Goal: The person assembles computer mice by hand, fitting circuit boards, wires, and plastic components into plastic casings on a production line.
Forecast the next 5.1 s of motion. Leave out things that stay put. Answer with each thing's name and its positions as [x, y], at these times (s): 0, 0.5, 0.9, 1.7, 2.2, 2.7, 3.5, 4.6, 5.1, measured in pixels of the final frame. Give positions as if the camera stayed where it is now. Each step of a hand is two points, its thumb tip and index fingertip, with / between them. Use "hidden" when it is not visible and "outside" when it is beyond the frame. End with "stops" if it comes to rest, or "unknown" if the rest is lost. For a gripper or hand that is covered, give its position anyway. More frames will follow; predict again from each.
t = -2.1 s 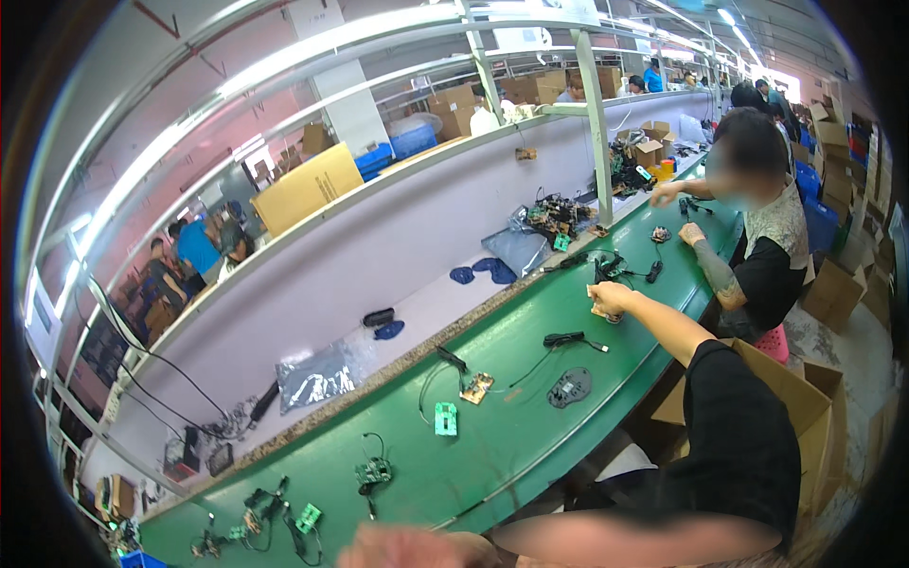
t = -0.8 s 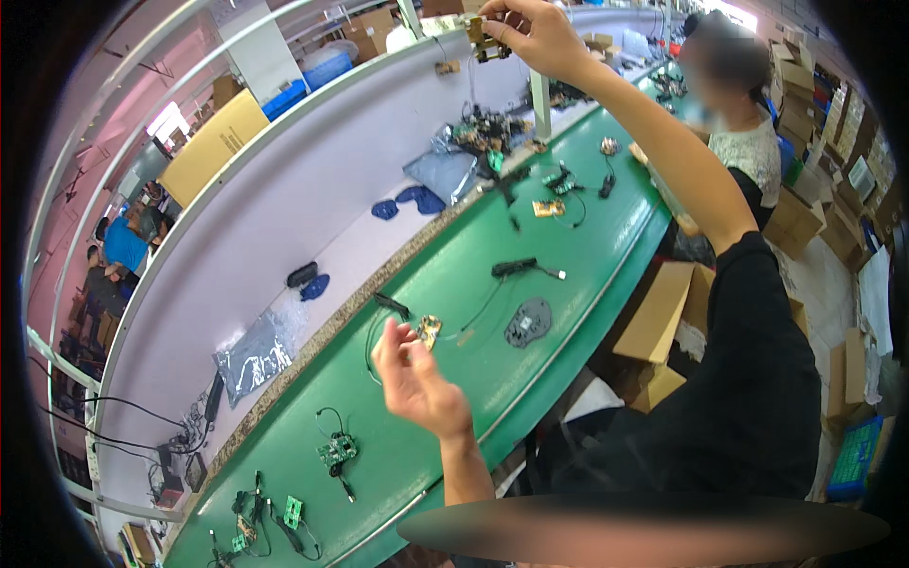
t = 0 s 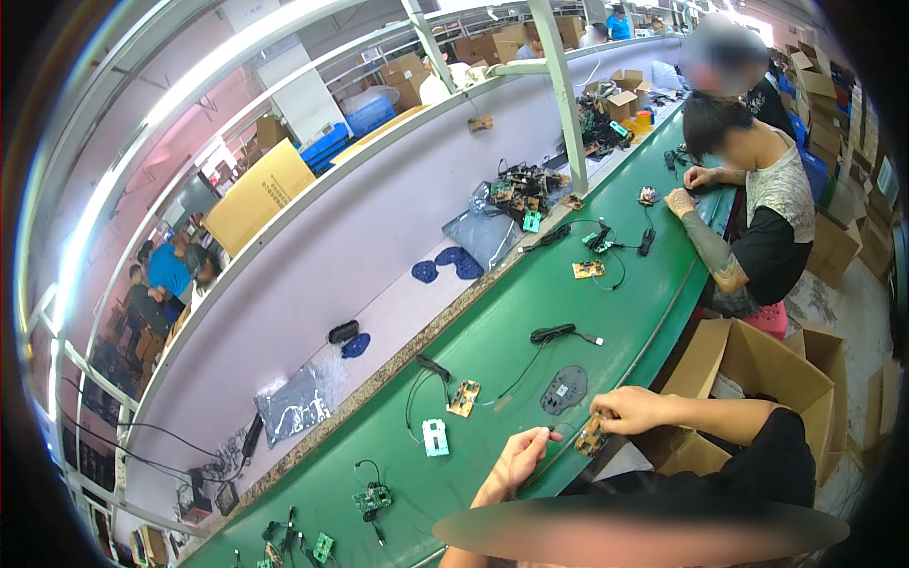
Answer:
tan circuit board with black USB cable: [594, 432] [587, 437] [596, 458] [575, 358] [565, 358] [579, 364] [573, 353] [561, 362] [579, 387]
black plastic mouse base: [565, 389] [565, 389] [565, 389] [565, 389] [565, 389] [576, 389] [577, 384] [585, 381] [586, 392]
left hand: [549, 431]/[561, 435] [552, 431]/[561, 428] [566, 458]/[565, 449] [546, 405]/[543, 401] [546, 406]/[546, 400] [556, 420]/[553, 405] [555, 393]/[554, 388] [560, 396]/[560, 382] [559, 399]/[563, 380]
right hand: [603, 426]/[595, 413] [599, 451]/[572, 421] [605, 471]/[572, 455] [566, 372]/[563, 365] [553, 370]/[552, 365] [566, 374]/[566, 372] [562, 367]/[567, 358] [561, 379]/[550, 363] [587, 399]/[577, 381]

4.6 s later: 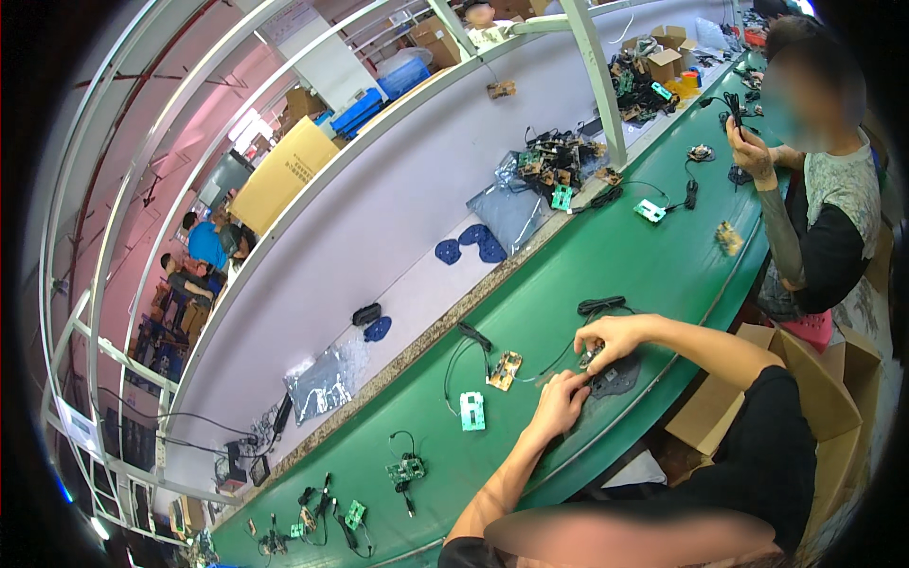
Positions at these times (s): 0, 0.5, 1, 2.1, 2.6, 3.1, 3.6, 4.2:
tan circuit board with black USB cable: [591, 352] [607, 381] [602, 377] [604, 361] [620, 363] stops
black plastic mouse base: [614, 375] [614, 386] [608, 382] hidden [630, 367] [631, 364] stops
left hand: [586, 388]/[588, 373] [586, 390]/[592, 369] [586, 387]/[591, 367] [609, 379]/[603, 360] [616, 383]/[606, 361] [619, 378]/[605, 357] [605, 377]/[597, 355] [610, 380]/[603, 356]
right hand: [589, 372]/[580, 352] [613, 396]/[605, 376] [612, 393]/[607, 373] [620, 383]/[606, 361] [636, 362]/[626, 347] stops

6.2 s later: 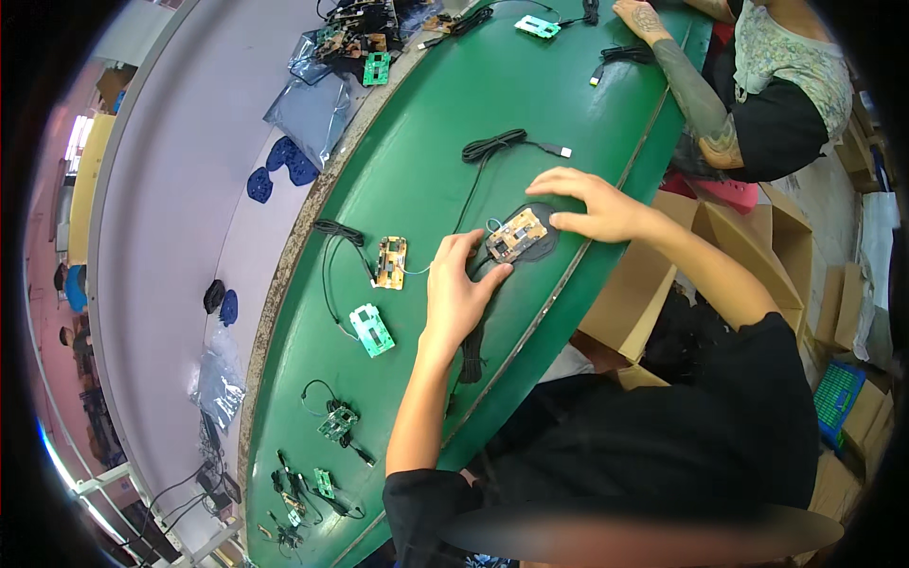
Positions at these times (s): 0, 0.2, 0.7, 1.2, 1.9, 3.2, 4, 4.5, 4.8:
tan circuit board with black USB cable: [517, 234] [521, 237] [522, 238] [533, 243] [531, 238] [537, 255] [541, 245] [585, 197] [597, 163]
black plastic mouse base: [527, 239] [530, 245] [533, 243] [545, 247] [543, 248] [548, 267] [550, 258] [586, 201] [601, 168]
green circuit board with black cable: [338, 422] [338, 422] [338, 422] [338, 422] [338, 422] [338, 422] [338, 422] [338, 422] [286, 426]
left hand: [508, 265]/[485, 233] [513, 265]/[498, 238] [516, 266]/[493, 234] [521, 269]/[501, 239] [519, 271]/[509, 241] [521, 287]/[512, 253] [531, 275]/[520, 256] [430, 376]/[395, 356] [354, 408]/[332, 396]
right hand: [549, 221]/[526, 196] [550, 237]/[523, 218] [532, 214]/[506, 207] [519, 224]/[505, 225] [556, 245]/[535, 225] [554, 252]/[548, 234] [544, 292]/[543, 241] [556, 199]/[553, 177] [293, 322]/[278, 310]

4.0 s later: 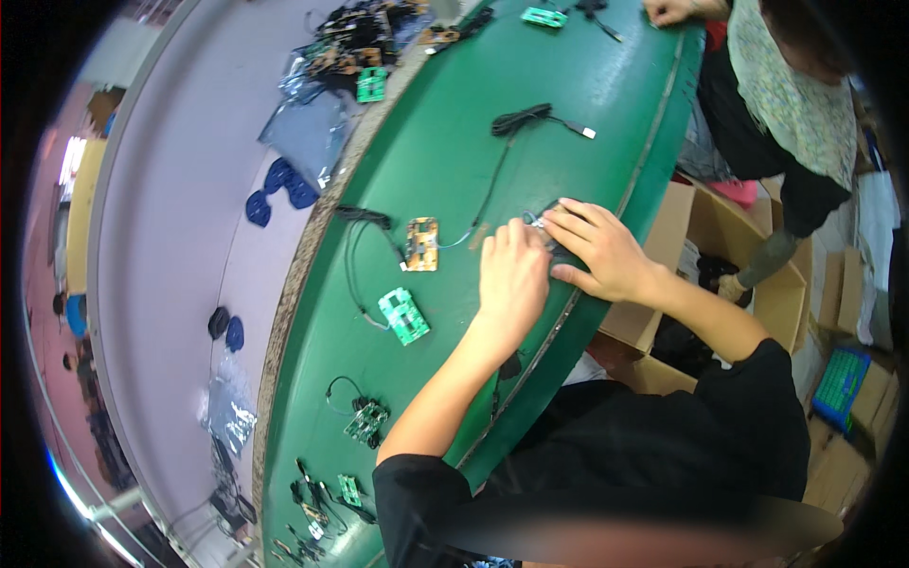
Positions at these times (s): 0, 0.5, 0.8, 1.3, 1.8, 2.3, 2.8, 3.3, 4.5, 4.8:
tan circuit board with black USB cable: [547, 227] [582, 181] [594, 142] stops
black plastic mouse base: [557, 239] [583, 184] [598, 145] stops
green circuit board with black cable: [366, 420] [366, 420] [306, 440] [301, 395] stops
left hand: [542, 255]/[530, 239] [454, 366]/[418, 349] [375, 414]/[352, 404] [360, 416]/[349, 407] [366, 413]/[351, 398] [535, 357]/[535, 310] [565, 338]/[563, 292] [579, 342]/[549, 314] [382, 490]/[352, 494] [394, 293]/[349, 279]
right hand: [557, 267]/[550, 221] [560, 181]/[555, 162] [309, 327]/[293, 317] [307, 397]/[289, 395] [688, 319]/[693, 308] [616, 281]/[636, 266] [619, 321]/[621, 299] [671, 285]/[670, 271] [280, 219]/[287, 200] [289, 184]/[295, 179]

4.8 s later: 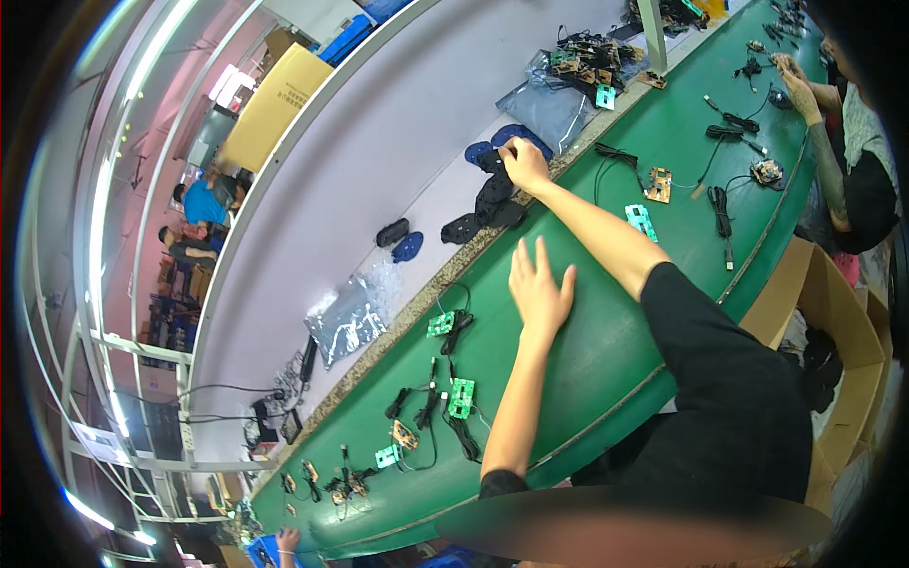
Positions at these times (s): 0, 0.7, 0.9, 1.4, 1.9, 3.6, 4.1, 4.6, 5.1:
tan circuit board with black USB cable: [659, 185] [659, 185] [659, 185] [659, 185] [659, 185] [688, 133] [665, 168] [625, 224] [554, 312]
bunch of black mouse bases: [486, 206] [461, 209] stops
black plastic mouse base: hidden [596, 326] [600, 327] [610, 330] [581, 373] [618, 323] [618, 323] [618, 323] hidden
left hand: [561, 273]/[525, 248] [609, 360]/[599, 330] [616, 364]/[611, 335] [608, 378]/[607, 353] [568, 390]/[569, 377] [512, 337]/[490, 323] [519, 322]/[498, 311] [539, 311]/[503, 294] [563, 329]/[580, 338]
right hand: [492, 154]/[497, 154] [461, 297]/[453, 290] [399, 299]/[395, 290] [382, 296]/[390, 290] [567, 307]/[564, 300] [672, 152]/[664, 131] unknown

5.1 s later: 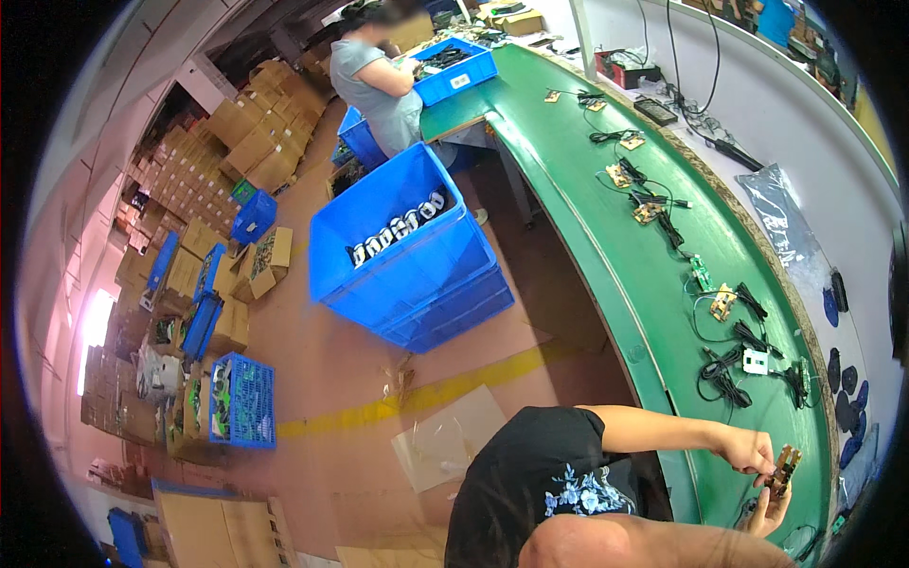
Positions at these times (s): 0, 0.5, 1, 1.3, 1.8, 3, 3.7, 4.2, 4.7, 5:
tan circuit board with black USB cable: [783, 471] [757, 482] [781, 455] [782, 451] [765, 492] [773, 532] [772, 536] [765, 540] [765, 541] [772, 540]
left hand: [766, 474]/[751, 485] [754, 470]/[738, 475] [747, 442]/[737, 457] [742, 446]/[736, 460] [730, 459]/[734, 461] [747, 499]/[751, 497] [745, 504]/[749, 502] [717, 522]/[724, 512] [742, 520]/[743, 513] [746, 520]/[748, 521]
right hand: [765, 489]/[783, 472] [750, 470]/[765, 454] [772, 454]/[772, 448] [784, 454]/[785, 453] [754, 488]/[758, 481] [763, 517]/[769, 514] [764, 518]/[767, 517] [757, 527]/[763, 523] [758, 527]/[762, 525] [765, 525]/[764, 527]

